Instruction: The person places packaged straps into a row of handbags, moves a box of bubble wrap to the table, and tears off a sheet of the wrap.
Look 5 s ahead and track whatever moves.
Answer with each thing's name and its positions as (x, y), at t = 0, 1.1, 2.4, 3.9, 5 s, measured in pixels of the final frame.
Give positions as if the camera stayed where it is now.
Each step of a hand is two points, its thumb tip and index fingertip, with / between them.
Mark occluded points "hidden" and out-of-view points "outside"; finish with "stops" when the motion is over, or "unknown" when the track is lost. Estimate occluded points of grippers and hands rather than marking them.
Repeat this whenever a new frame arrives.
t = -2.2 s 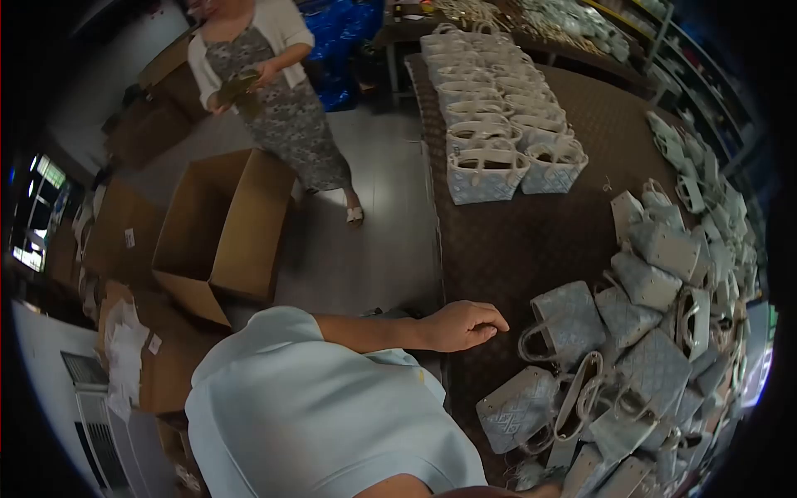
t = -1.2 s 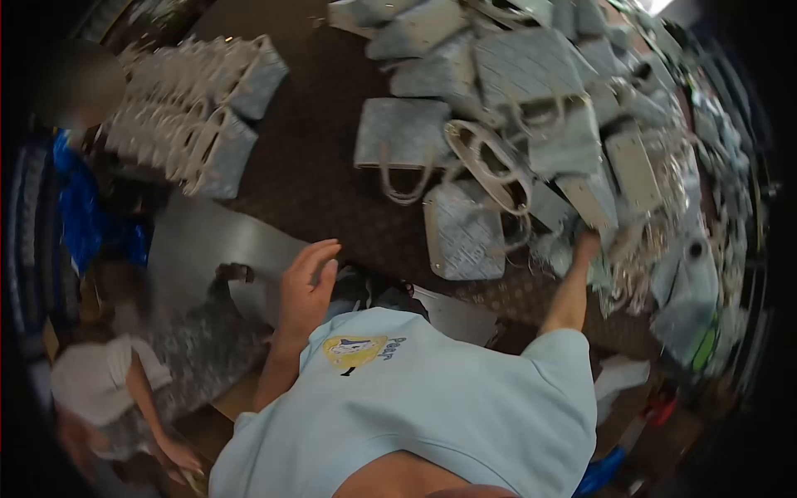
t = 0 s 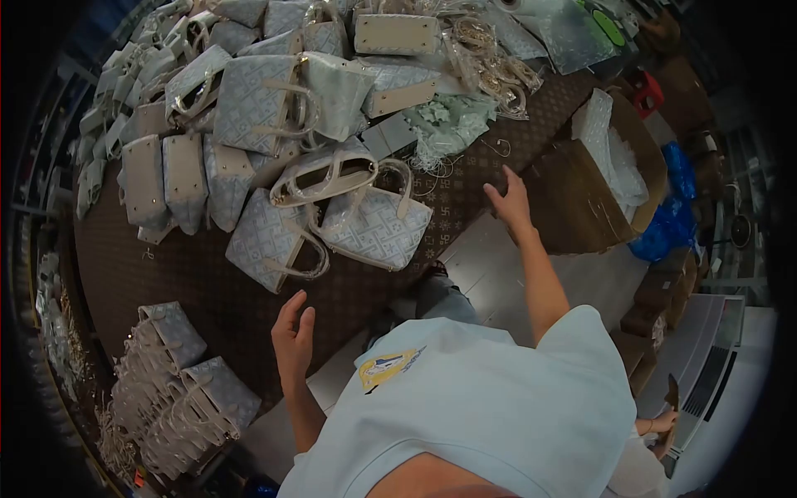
bundle of packaged straps: hidden (415, 4) outside (186, 276) (208, 280)
pale blue patterned handbag: (171, 334) (171, 334) (171, 334) (171, 334) (180, 307)
left hand: (308, 310)/(302, 294) (404, 1)/outside outside (199, 297)/(174, 290) (253, 394)/(244, 388)
right hand: (488, 187)/(503, 168) outside outside (184, 260)/(183, 253) (160, 339)/(150, 322)

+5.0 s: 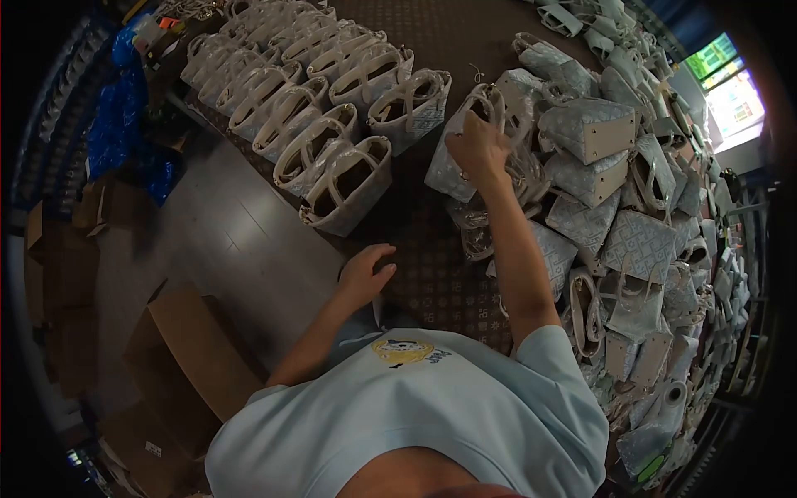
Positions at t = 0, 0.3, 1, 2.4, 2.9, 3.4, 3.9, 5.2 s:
pale blue patterned handbag: (466, 147) (442, 129) (450, 132) (455, 138) stops
pale blue patterned handbag: (349, 187) (349, 187) (349, 187) (358, 193) (364, 199) (385, 203) (392, 224) (371, 192)
strap in clear packet: hidden hidden hidden (403, 177) (393, 207) hidden hidden hidden
left hand: (394, 267)/(392, 249) (344, 258)/(351, 237) (441, 152)/(450, 148) (325, 204)/(326, 181) (327, 196)/(336, 193) (333, 211)/(348, 187) (343, 236)/(361, 197) (312, 196)/(325, 168)
right hand: (454, 135)/(470, 118) (408, 132)/(423, 115) (441, 162)/(472, 164) (442, 161)/(439, 159) (408, 207)/(416, 210) (363, 206)/(376, 194) (365, 226)/(377, 203) (505, 154)/(505, 153)

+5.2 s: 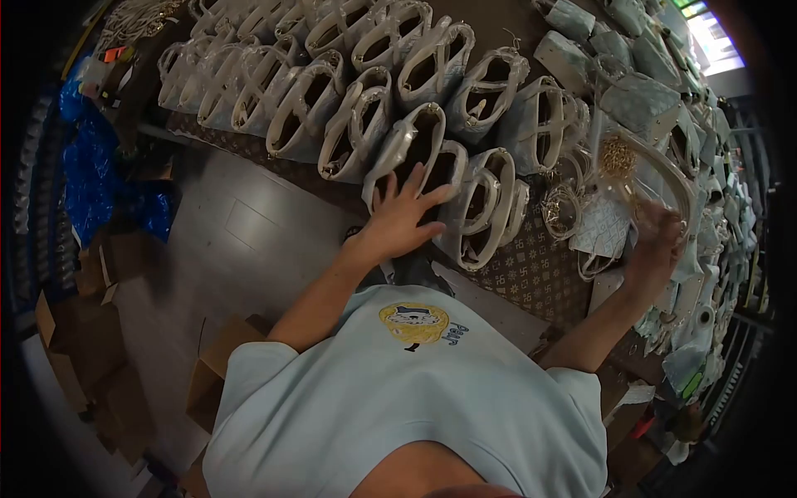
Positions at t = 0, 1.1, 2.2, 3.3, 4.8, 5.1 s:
pale blue patterned handbag: (536, 124) (536, 124) (536, 124) (534, 124) (548, 135) (542, 129)
pale blue patterned handbag: (408, 159) (421, 150) (426, 165) stops
strap in clear packet: hidden hidden (576, 194) (546, 101) hidden hidden
left hand: (437, 227)/(437, 189) (397, 213)/(413, 201) (490, 148)/(501, 132) (542, 107)/(537, 119) (552, 109)/(532, 114) (534, 121)/(521, 122)
right hand: (667, 215)/(654, 200) (426, 172)/(430, 152) (570, 213)/(581, 206) (546, 111)/(562, 102) (589, 112)/(585, 99) (559, 172)/(574, 166)

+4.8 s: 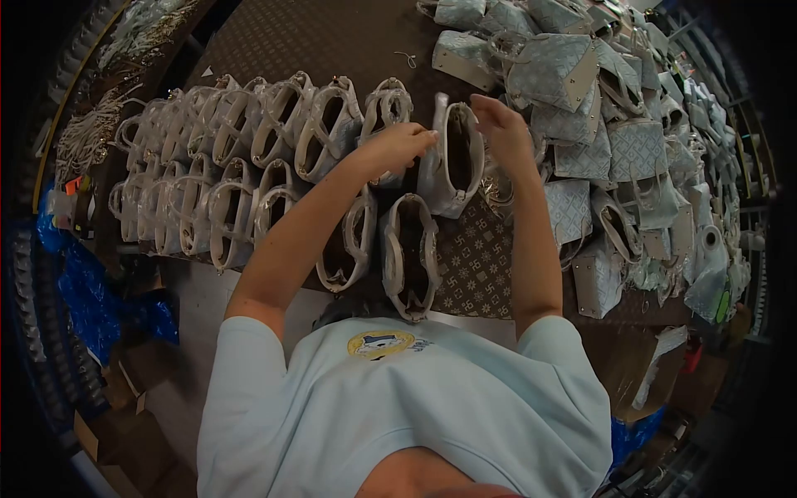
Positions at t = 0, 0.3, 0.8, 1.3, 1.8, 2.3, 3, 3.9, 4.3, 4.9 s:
strap in clear packet: hidden hidden (501, 174) (523, 180) hidden hidden hidden hidden hidden hidden
strap in clear packet: hidden hidden hidden hidden hidden hidden hidden (550, 131) (298, 227) (261, 231)
left hand: (436, 135)/(426, 145) (424, 154)/(418, 157) (380, 141)/(377, 131) (351, 103)/(356, 110) (362, 115)/(364, 124) (367, 138)/(367, 143) (367, 131)/(371, 125) (243, 219)/(239, 188) (276, 263)/(284, 227) (255, 243)/(251, 240)
right hand: (482, 115)/(474, 102) (476, 189)/(495, 172) (498, 186)/(517, 169) (546, 187)/(557, 191) (397, 93)/(411, 86) (389, 138)/(392, 126) (374, 139)/(372, 139) (559, 137)/(566, 143) (309, 250)/(310, 234) (270, 228)/(259, 227)

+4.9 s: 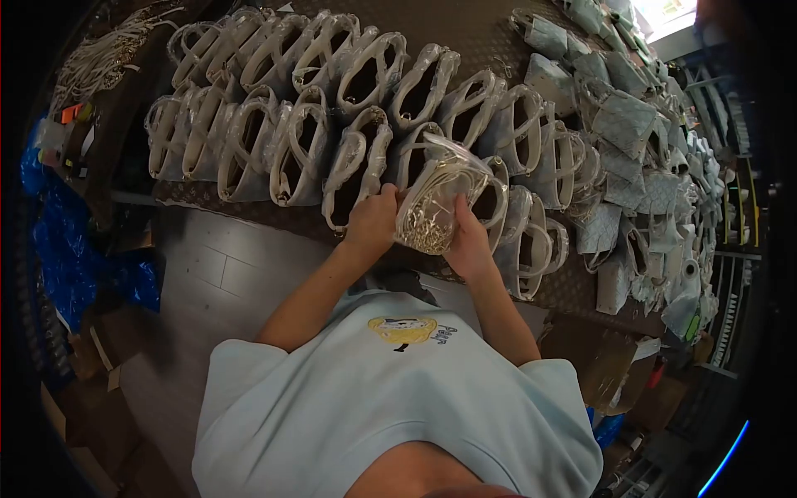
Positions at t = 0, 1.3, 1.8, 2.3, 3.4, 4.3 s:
left hand: (403, 207)/(394, 202) (405, 203)/(395, 170) (406, 206)/(401, 170) (408, 209)/(403, 172) (454, 194)/(452, 148) (472, 92)/(471, 106)
right hand: (462, 196)/(431, 191) (413, 195)/(414, 169) (423, 162)/(419, 169) (411, 181)/(416, 165) (608, 180)/(616, 173) (636, 150)/(631, 145)

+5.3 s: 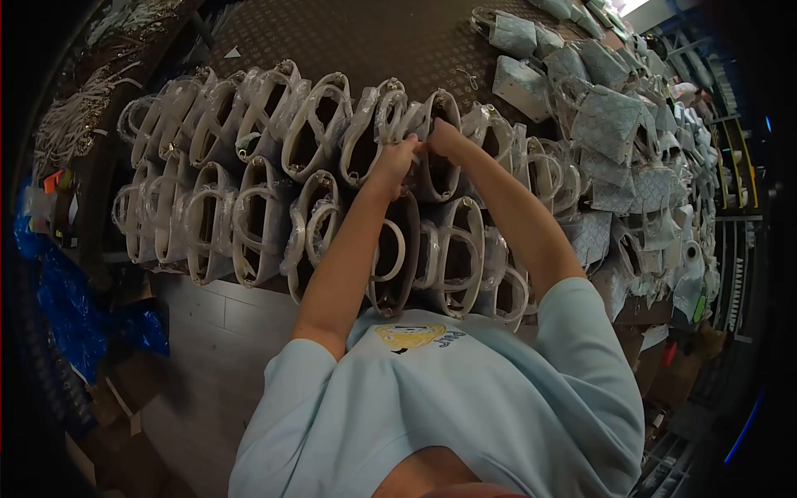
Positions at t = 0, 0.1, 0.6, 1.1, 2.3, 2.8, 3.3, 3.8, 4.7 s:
strap in clear packet: hidden hidden hidden hidden (605, 152) (289, 229) (298, 223) (307, 217) hidden
left hand: (411, 138)/(425, 149) (412, 135)/(426, 147) (414, 140)/(427, 153) (430, 124)/(435, 132) (292, 249)/(266, 216) (258, 245)/(295, 229) (302, 265)/(291, 251) (306, 264)/(297, 245) (305, 264)/(299, 235)
right hand: (425, 140)/(430, 134) (427, 143)/(433, 127) (414, 170)/(405, 153) (447, 179)/(443, 175) (617, 162)/(620, 164) (305, 255)/(313, 184) (303, 253)/(306, 237) (323, 248)/(335, 213) (327, 254)/(324, 233)

